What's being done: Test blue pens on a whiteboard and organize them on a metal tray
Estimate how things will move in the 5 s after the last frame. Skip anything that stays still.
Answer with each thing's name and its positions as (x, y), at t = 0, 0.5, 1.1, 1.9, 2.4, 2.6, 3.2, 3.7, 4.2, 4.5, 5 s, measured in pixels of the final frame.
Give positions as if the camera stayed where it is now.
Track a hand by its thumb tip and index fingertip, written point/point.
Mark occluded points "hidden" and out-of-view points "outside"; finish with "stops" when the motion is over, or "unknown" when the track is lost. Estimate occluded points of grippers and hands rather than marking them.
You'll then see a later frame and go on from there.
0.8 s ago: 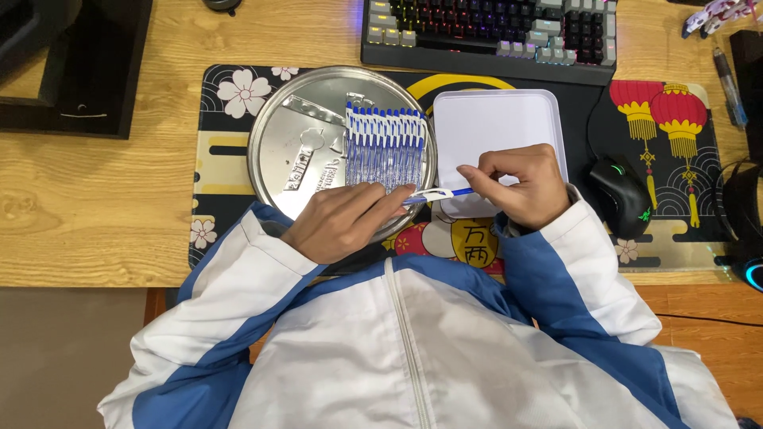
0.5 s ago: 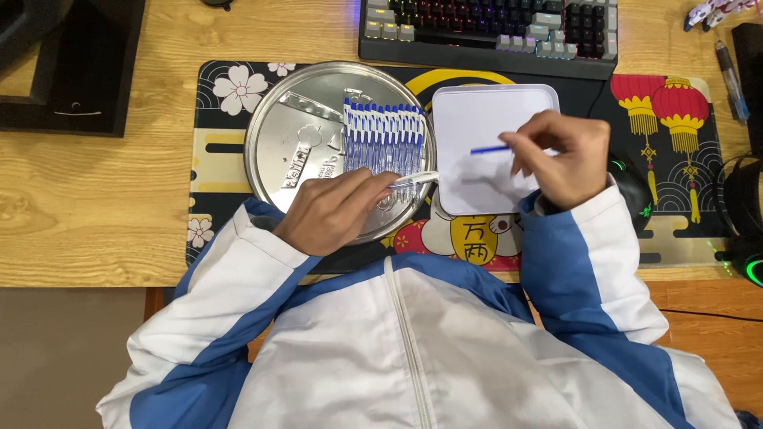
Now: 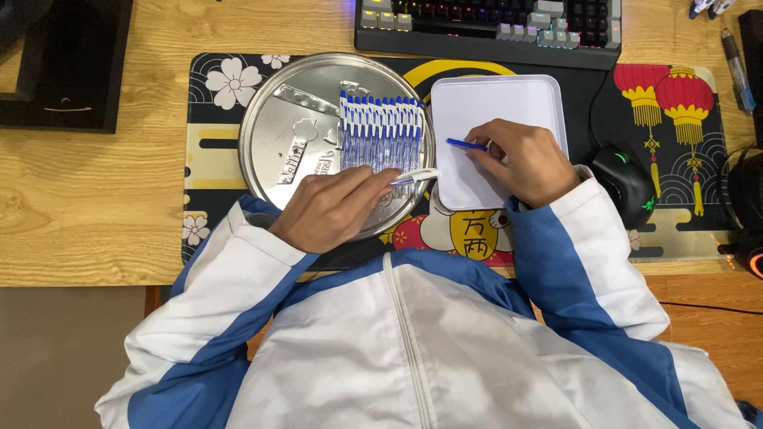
clear pen barrel with white clip: (397, 180) (398, 185) (398, 184) (400, 183) (384, 159) (383, 158) (391, 160) (391, 162) (385, 162) (386, 163) (389, 168)
blue pen plunger: (466, 144) (460, 196) stops
thin blue ink refill: hidden hidden hidden (419, 185) (452, 146) (465, 138) (520, 145) (511, 166) (537, 152) (545, 143) (554, 143)
left hand: (385, 188)/(398, 176) (386, 191)/(399, 179) (388, 193)/(404, 181) (391, 194)/(398, 185) (372, 163)/(382, 154) (371, 161)/(374, 144) (377, 165)/(386, 152) (378, 166)/(384, 153) (378, 168)/(384, 154) (378, 168)/(383, 157) (378, 174)/(386, 160)
right hand: (477, 149)/(472, 136) (464, 205)/(457, 192) (452, 197)/(443, 181) (448, 187)/(440, 181) (495, 151)/(488, 146) (500, 149)/(497, 138) (530, 170)/(522, 144) (543, 185)/(542, 178) (539, 179)/(556, 161) (547, 155)/(561, 118) (560, 156)/(566, 123)

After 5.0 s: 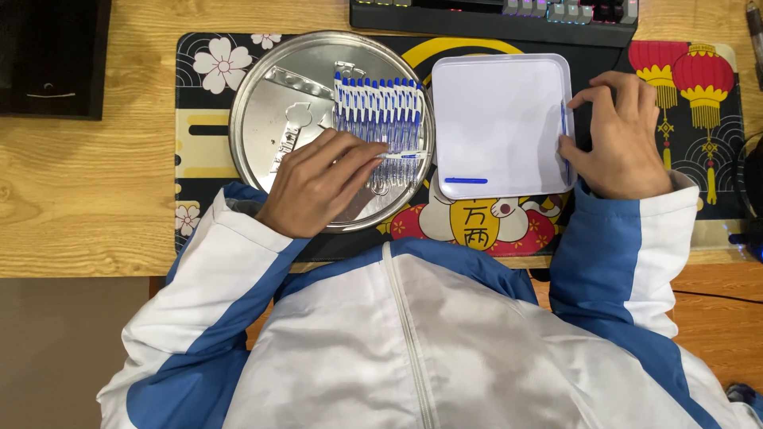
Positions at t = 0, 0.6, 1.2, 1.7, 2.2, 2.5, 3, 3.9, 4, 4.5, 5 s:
clear pen barrel with white clip: (386, 155) (387, 156) (389, 157) (389, 158) (401, 176) stops
small pen spring: hidden hidden hidden hidden hidden (438, 178) (536, 82) (552, 64) (551, 63) (549, 64) (546, 80)
left hand: (375, 160)/(383, 146) (379, 159)/(384, 148) (380, 162)/(390, 152) (378, 163)/(388, 153) (386, 183)/(400, 171) (385, 183)/(398, 173) (381, 174)/(397, 161) stops
right hand: (569, 140)/(576, 104) (569, 145)/(578, 99) (472, 195)/(460, 182) (474, 208)/(460, 189) (440, 188)/(430, 164) (446, 179)/(431, 172) (546, 87)/(550, 76) (558, 73)/(562, 67) (558, 73)/(564, 67) (559, 73)/(565, 68) (552, 85)/(563, 65)

